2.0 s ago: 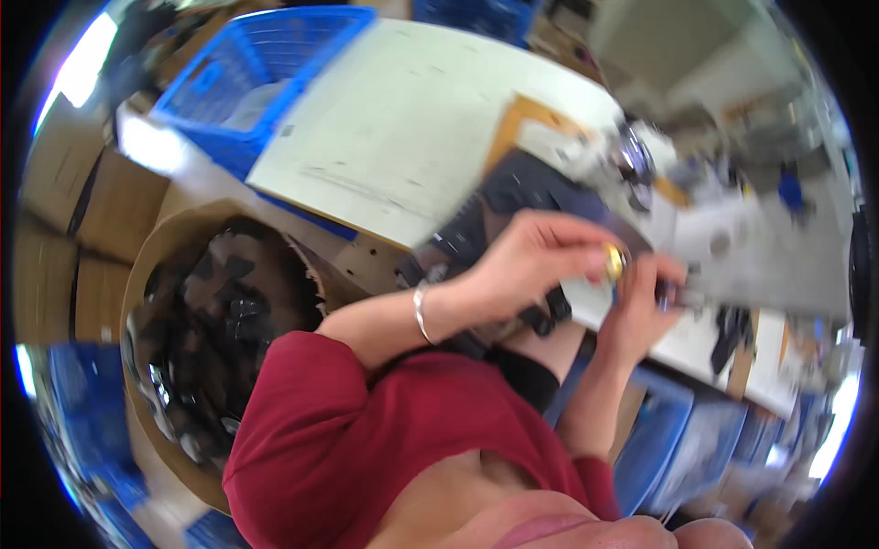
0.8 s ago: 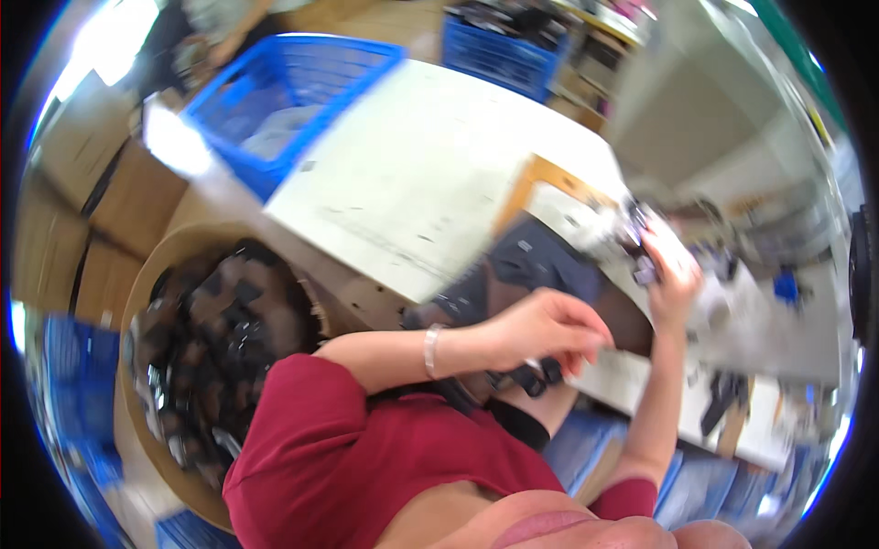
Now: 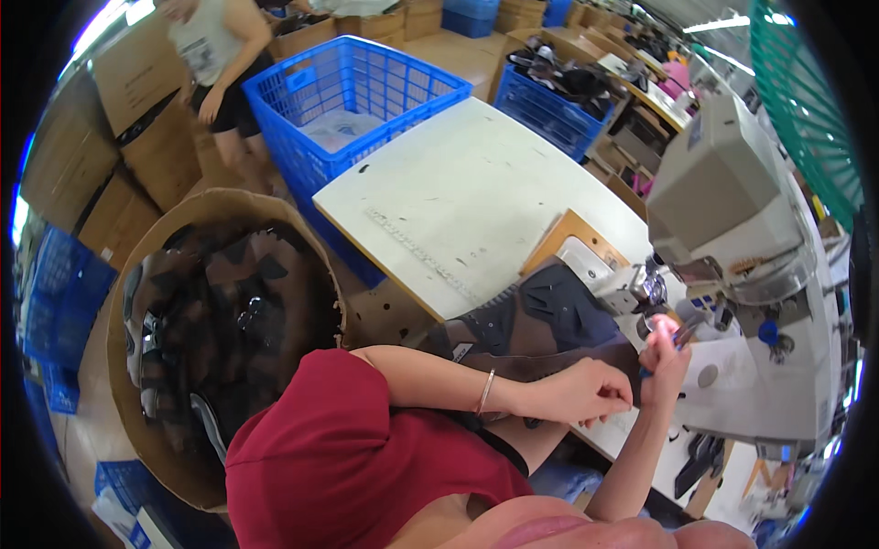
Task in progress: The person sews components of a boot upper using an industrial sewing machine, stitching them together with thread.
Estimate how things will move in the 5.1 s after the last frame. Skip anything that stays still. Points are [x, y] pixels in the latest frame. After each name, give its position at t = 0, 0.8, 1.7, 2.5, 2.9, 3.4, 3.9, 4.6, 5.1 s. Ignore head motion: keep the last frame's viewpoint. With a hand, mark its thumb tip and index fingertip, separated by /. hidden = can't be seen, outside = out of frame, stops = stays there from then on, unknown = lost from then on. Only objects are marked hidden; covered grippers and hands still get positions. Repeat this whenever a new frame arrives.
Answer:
brown and black boot upper: [529, 336] [540, 339] [564, 362] [564, 362] [564, 362] [546, 365] [529, 369] [523, 374] [523, 376]
blue-handled thread snips: [673, 343] hidden [784, 471] hidden hidden hidden [651, 352] [591, 386] [567, 384]
left hand: [625, 407]/[622, 408] [554, 472]/[566, 473] [590, 310]/[587, 318] [600, 322]/[598, 326] [599, 334]/[598, 339] [585, 326]/[591, 323] [573, 322]/[562, 315] [562, 354]/[564, 351] [560, 354]/[564, 353]
right hand: [662, 323]/[656, 315] [620, 361]/[635, 350] [791, 458]/[782, 456] unknown

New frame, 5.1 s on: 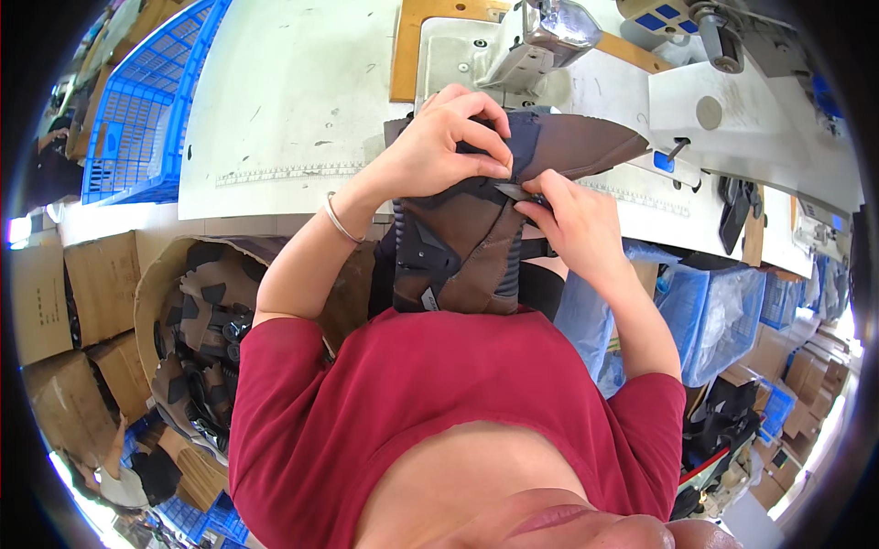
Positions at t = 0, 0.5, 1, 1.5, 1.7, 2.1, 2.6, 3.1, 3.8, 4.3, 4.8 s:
brown and black boot upper: [470, 217] [477, 203] [477, 216] [507, 240] [539, 239] [602, 164] [563, 145] [582, 142] [586, 149] [589, 153] [597, 150]
blue-handled thread snips: [529, 196] [686, 208] hidden hidden hidden hidden hidden hidden hidden hidden hidden
left hand: [493, 170]/[497, 166] [474, 142]/[470, 125] [470, 209]/[471, 182] [523, 232]/[509, 212] [553, 214]/[541, 196] [556, 68]/[560, 66] [508, 19]/[499, 18] [518, 22]/outside [516, 15]/outside [518, 17]/[505, 5] [490, 33]/[502, 3]
right hand: [524, 205]/[538, 184] [683, 211]/[692, 203] [567, 162]/[557, 116] [579, 209]/[581, 209] [626, 212]/[637, 198] [654, 75]/[698, 31] [600, 45]/[616, 61] [839, 258]/[837, 242] unknown

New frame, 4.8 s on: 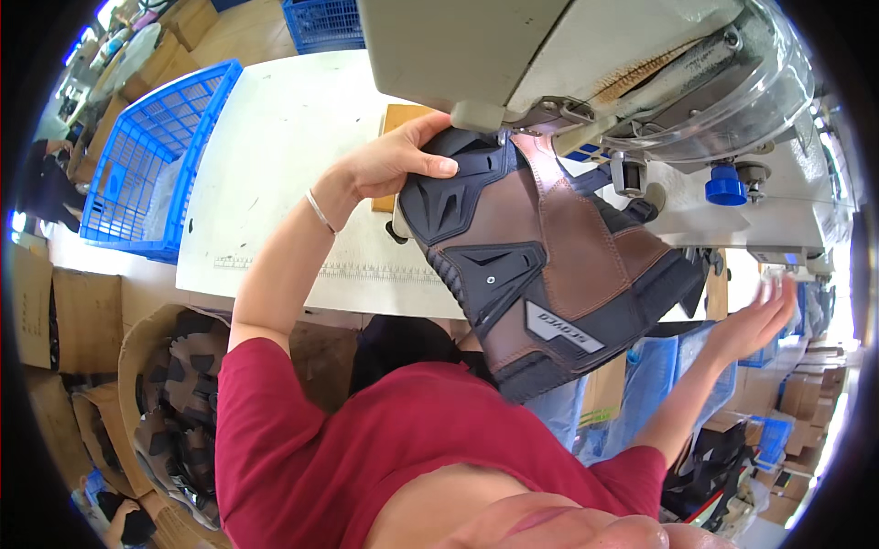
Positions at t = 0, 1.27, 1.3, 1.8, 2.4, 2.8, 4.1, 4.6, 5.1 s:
brown and black boot upper: [547, 254] [532, 251] [532, 251] [526, 252] [526, 253] [528, 252] [532, 243] [531, 242] [542, 234]
left hand: [456, 160]/[470, 123] [472, 155]/[475, 122] [472, 154]/[475, 122] [473, 156]/[473, 123] [475, 157]/[478, 119] [475, 154]/[479, 120] [472, 145]/[476, 123] [473, 137]/[478, 118] [468, 135]/[471, 122]
right hand: [777, 293]/[785, 277] [605, 287]/[651, 254] [605, 286]/[651, 253] [589, 292]/[642, 264] [583, 292]/[639, 266] [590, 290]/[642, 265] [608, 271]/[650, 238] [603, 263]/[648, 230] [625, 241]/[655, 207]

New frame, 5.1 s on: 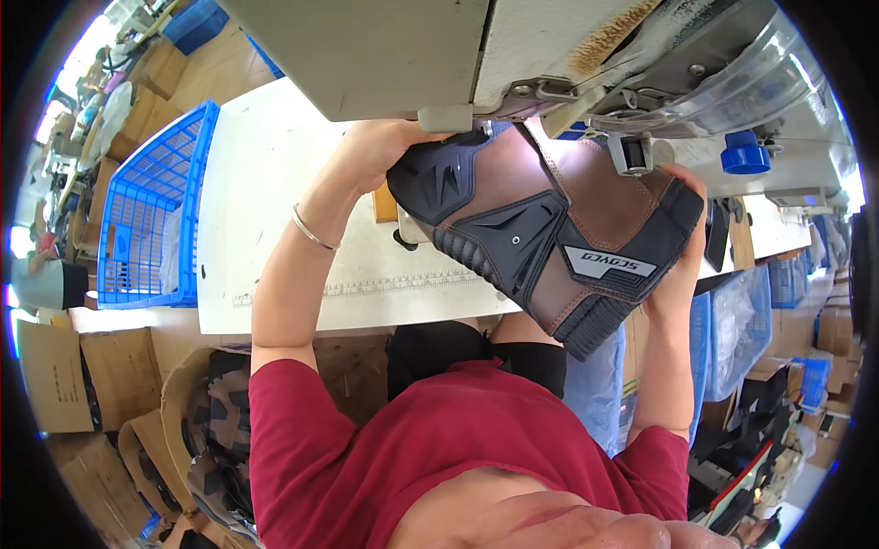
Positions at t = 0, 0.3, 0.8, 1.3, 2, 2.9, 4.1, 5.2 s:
brown and black boot upper: [549, 220] [552, 214] [552, 211] [553, 200] [550, 184] [549, 182] [466, 162] [466, 162]
blue-handled thread snips: hidden hidden hidden hidden hidden hidden [658, 239] [562, 228]
left hand: [451, 130]/[453, 115] [445, 129]/[449, 115] [449, 130]/[454, 108] [453, 129]/[454, 113] [460, 146]/[436, 118] [464, 147]/[445, 116] [445, 194]/[432, 181] [444, 183]/[449, 184]
right hand: [638, 213]/[663, 170] [639, 206]/[664, 157] [652, 186]/[670, 137] [602, 279]/[627, 242] [652, 219]/[658, 185] [662, 193]/[662, 158] [660, 240]/[663, 229] [576, 194]/[574, 160]

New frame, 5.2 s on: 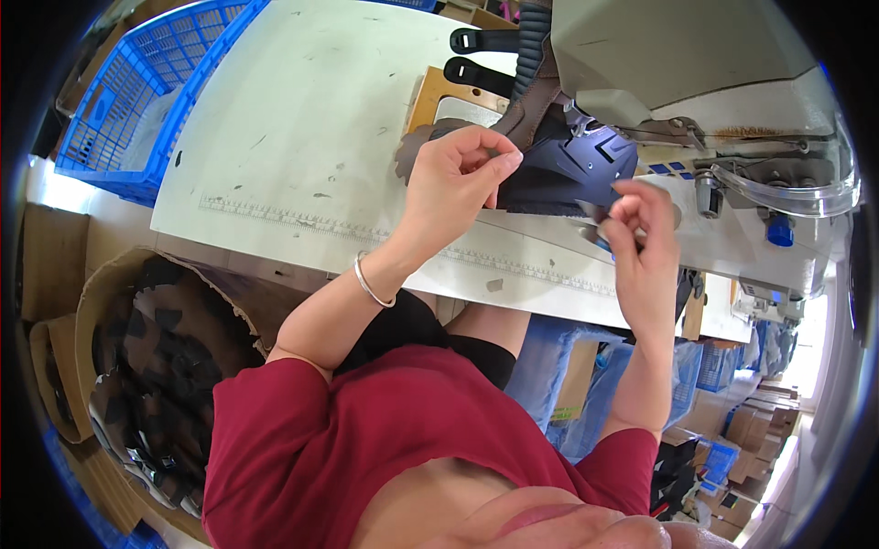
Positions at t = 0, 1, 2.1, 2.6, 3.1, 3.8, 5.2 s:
brown and black boot upper: [536, 144] [536, 144] [536, 144] [544, 164] [525, 151] [507, 151] [509, 151]
blue-handled thread snips: [604, 239] [569, 162] [630, 289] [640, 295] stops
left hand: [515, 157]/[515, 160] [518, 146]/[514, 150] [513, 189]/[505, 98] [533, 205]/[518, 124] [515, 163]/[555, 144] [516, 165]/[541, 143] [527, 175]/[549, 152]
right hand: [621, 215]/[631, 188] [567, 176]/[591, 166] [624, 288]/[638, 277] [535, 200]/[591, 165] [666, 260]/[675, 236] [785, 308]/[780, 293] [797, 299]/[798, 301]

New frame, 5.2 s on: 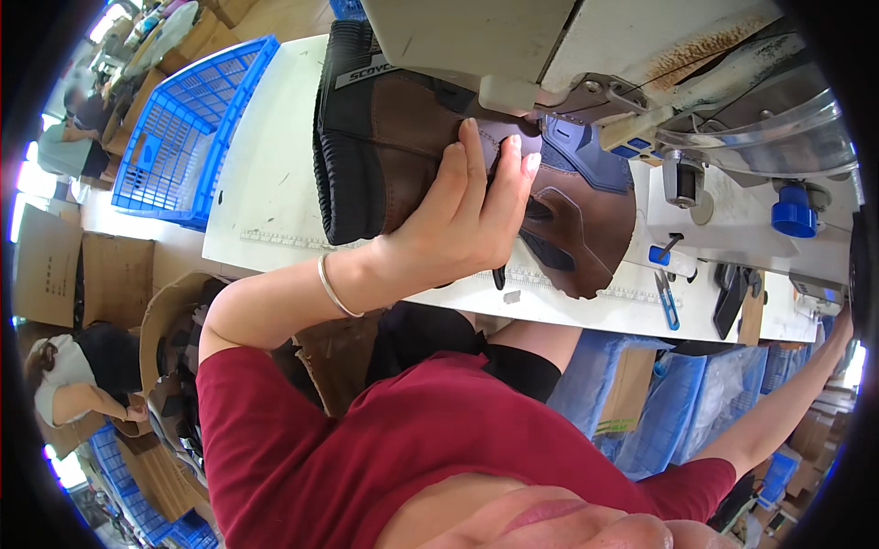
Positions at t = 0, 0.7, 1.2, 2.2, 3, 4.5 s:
brown and black boot upper: [474, 165] [469, 158] [507, 159] [482, 154] [495, 154] [520, 176]
left hand: [499, 185]/[518, 157] [500, 188]/[518, 157] [528, 186]/[521, 147] [493, 174]/[509, 154] [484, 153]/[499, 137] [479, 260]/[510, 249]

